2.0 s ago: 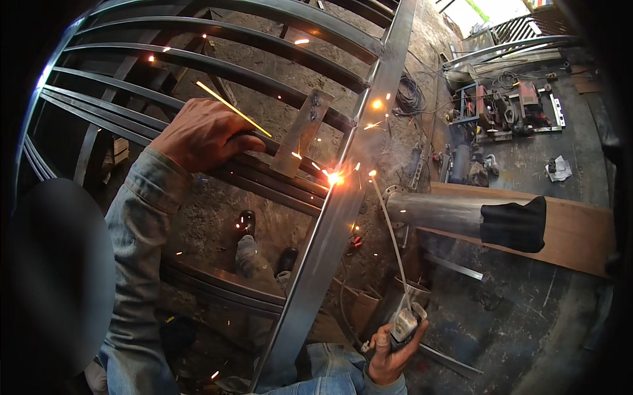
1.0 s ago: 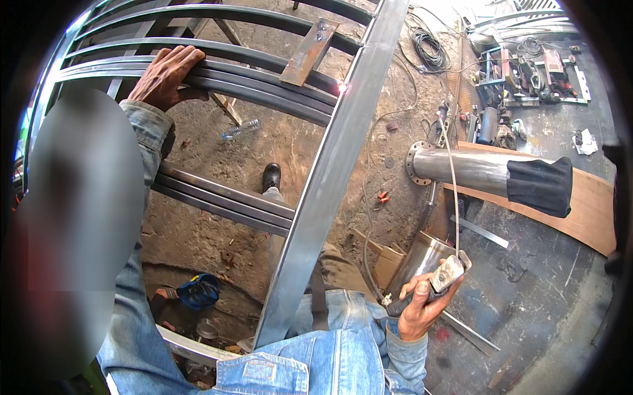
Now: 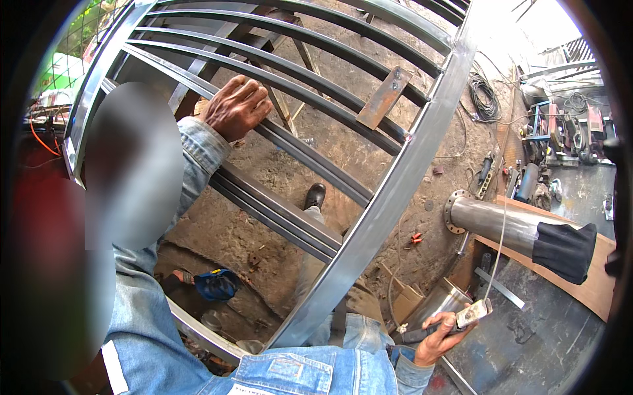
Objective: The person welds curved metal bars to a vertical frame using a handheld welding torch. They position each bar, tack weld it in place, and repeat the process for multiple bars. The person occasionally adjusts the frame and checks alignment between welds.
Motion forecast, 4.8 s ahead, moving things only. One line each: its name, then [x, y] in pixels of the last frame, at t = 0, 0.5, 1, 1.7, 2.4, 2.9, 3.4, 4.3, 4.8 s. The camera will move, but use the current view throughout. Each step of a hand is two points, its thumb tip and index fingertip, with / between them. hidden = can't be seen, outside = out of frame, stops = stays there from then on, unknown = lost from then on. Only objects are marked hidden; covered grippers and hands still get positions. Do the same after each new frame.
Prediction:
welding electrode holder with rod: [459, 320] [457, 322] [456, 317] [453, 318] [450, 316] [451, 322] [451, 320] [449, 316] [445, 316]
rusty metal spacer plate: [384, 98] [384, 98] [384, 98] [384, 98] [384, 98] [388, 81] [362, 130] [369, 137] [369, 137]
steel square tube bar: [272, 80] [272, 80] [283, 84] [282, 97] [308, 135] [308, 135] [308, 135] [304, 126] [303, 127]
steel square tube bar: [269, 125] [261, 151] [286, 169] stops
steel square tube bar: [264, 132] [257, 160] [280, 184] stops
left hand: [258, 108]/[267, 100] [236, 158]/[240, 128] [284, 89]/[274, 62] [278, 103]/[271, 86] [338, 60]/[334, 50] [378, 69]/[373, 82] [356, 118]/[352, 115] [291, 131]/[305, 115] [295, 127]/[304, 111]
right hand: [452, 317]/[480, 306] [449, 318]/[480, 308] [451, 316]/[472, 303] [451, 316]/[470, 303] [445, 316]/[469, 303] [448, 319]/[468, 307] [447, 318]/[470, 306] [443, 311]/[465, 299] [436, 312]/[464, 298]

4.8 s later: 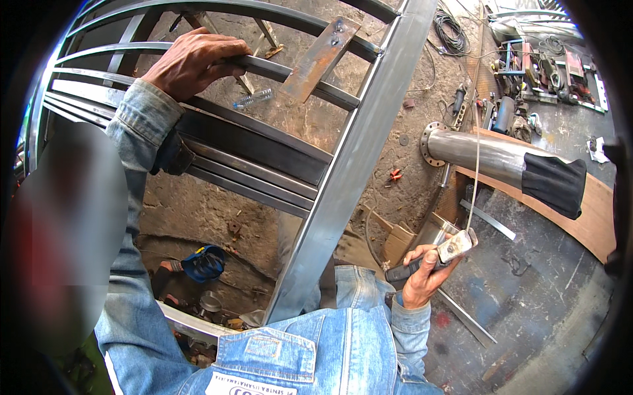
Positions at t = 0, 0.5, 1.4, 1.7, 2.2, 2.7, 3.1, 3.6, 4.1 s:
welding electrode holder with rod: [442, 255] [434, 264] [430, 263] [429, 261] [426, 263] [424, 263] [421, 262] [414, 260] [412, 259]
steel square tube bar: [235, 60] [235, 60] [197, 52] [197, 52] [197, 52] [235, 61] stops
left hand: [234, 69]/[242, 50] [234, 70]/[243, 50] [277, 56]/[302, 36] [309, 46]/[297, 42] [299, 39]/[296, 36] [235, 74]/[247, 55] [237, 71]/[244, 57] stops
right hand: [432, 251]/[459, 233] [411, 265]/[450, 242] [409, 265]/[434, 245] [405, 266]/[430, 245] [405, 267]/[430, 246] [400, 266]/[427, 245] [399, 266]/[426, 245] [392, 264]/[421, 241] [387, 262]/[425, 236]

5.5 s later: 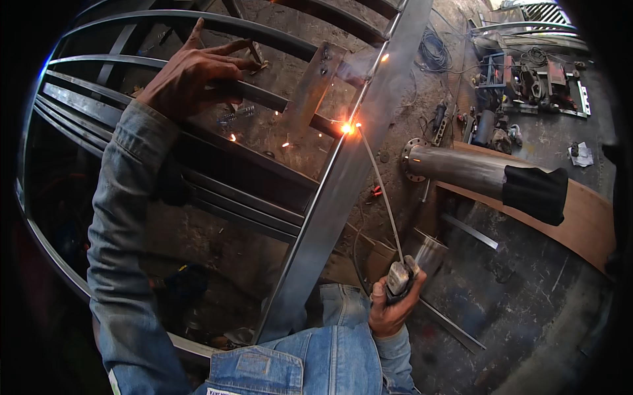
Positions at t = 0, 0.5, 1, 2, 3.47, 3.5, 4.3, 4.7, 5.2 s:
left hand: [233, 95]/[234, 85] [231, 95]/[235, 83] [218, 98]/[232, 81] [227, 103]/[229, 90] [239, 98]/[236, 92] [239, 98]/[237, 93] [227, 103]/[235, 94] [237, 103]/[237, 93] [237, 105]/[242, 92]

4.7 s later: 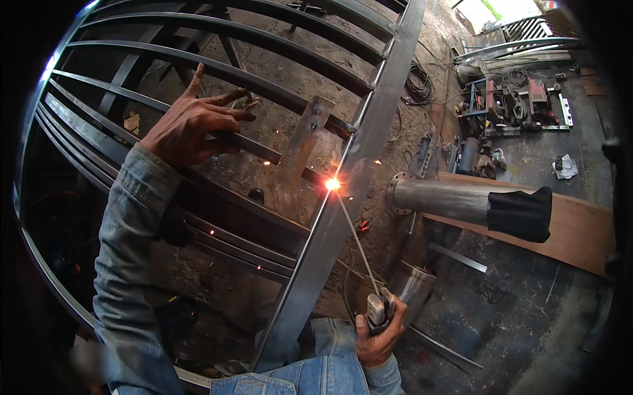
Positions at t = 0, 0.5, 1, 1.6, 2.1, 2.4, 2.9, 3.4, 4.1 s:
welding electrode holder with rod: [378, 311] [376, 308] [378, 309] [376, 306] [396, 311] [404, 307] [408, 303] [410, 308] [338, 358]
steel square tube bar: [232, 139] [231, 139] [234, 140] [232, 139] [232, 138] [228, 131] [161, 114] stops
left hand: [232, 150]/[232, 140] [232, 153]/[237, 140] [230, 150]/[233, 138] [229, 156]/[233, 142] [227, 148]/[229, 135] [225, 141]/[232, 130] [219, 130]/[233, 99] [121, 274]/[111, 255] [128, 320]/[126, 312]
right hand: [357, 315]/[383, 297] [355, 312]/[384, 293] [357, 316]/[384, 296] [353, 310]/[384, 291] [375, 318]/[400, 295] [386, 310]/[414, 288] [383, 306]/[426, 289] [403, 312]/[429, 293] [330, 362]/[363, 347]

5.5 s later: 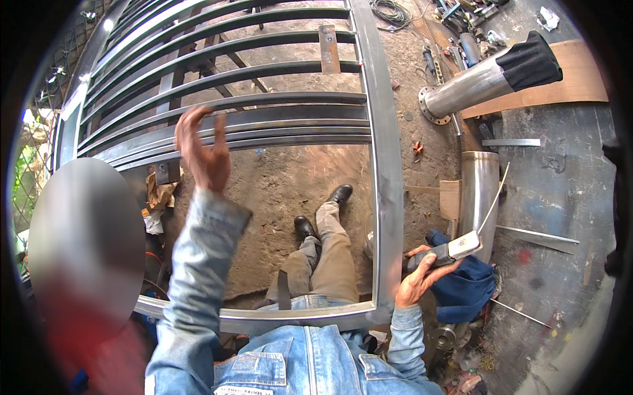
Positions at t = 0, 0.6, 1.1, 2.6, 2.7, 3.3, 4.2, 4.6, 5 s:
rusty metal spacer plate: [329, 49] [329, 49] [329, 49] [312, 79] [312, 81] [306, 84] stops
steel square tube bar: [228, 102] [236, 103] [232, 105] [217, 109] stops
steel square tube bar: [229, 117] [229, 117] [229, 117] [229, 117] [229, 117] [229, 117] [224, 124] [224, 130] [197, 132]
left hand: [223, 118]/[207, 109] [238, 109]/[228, 105] [242, 110]/[232, 107] [303, 80]/[301, 82] [302, 80]/[298, 81] [200, 134]/[225, 129] [200, 133]/[213, 123] [204, 133]/[208, 129] [202, 155]/[214, 151]

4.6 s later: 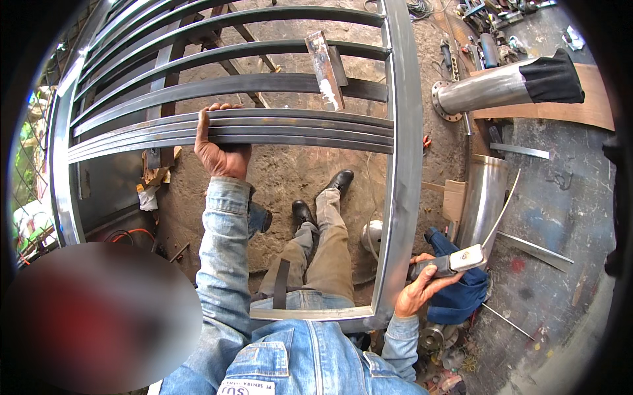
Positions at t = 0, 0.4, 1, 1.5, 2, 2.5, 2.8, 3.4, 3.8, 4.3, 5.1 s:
welding electrode holder with rod: [448, 264] [448, 265] [469, 246] [402, 283] [308, 236] [340, 231] stops
rusty metal spacer plate: [325, 71] [325, 71] [326, 71] [328, 70] [327, 69] [330, 71] [331, 66] [342, 69] [352, 69] [357, 75] [360, 71]
steel square tube bar: [224, 114] [192, 116] stops
left hand: [201, 114]/[207, 109] [198, 138]/[212, 134] [340, 68]/[308, 73] [329, 62]/[313, 64] [322, 65]/[318, 64] [324, 59]/[324, 61] [324, 51]/[324, 55] [323, 60]/[317, 55] [298, 100]/[296, 85] [304, 94]/[299, 80] [307, 91]/[298, 78]
right hand: [434, 266]/[467, 262] [436, 266]/[468, 262] [439, 239]/[484, 243] [393, 310]/[423, 253] [305, 255]/[293, 239] [336, 159]/[342, 149] [345, 84]/[356, 96] [355, 92]/[354, 100] [367, 93]/[360, 98] [368, 97]/[366, 102] [433, 130]/[430, 130]

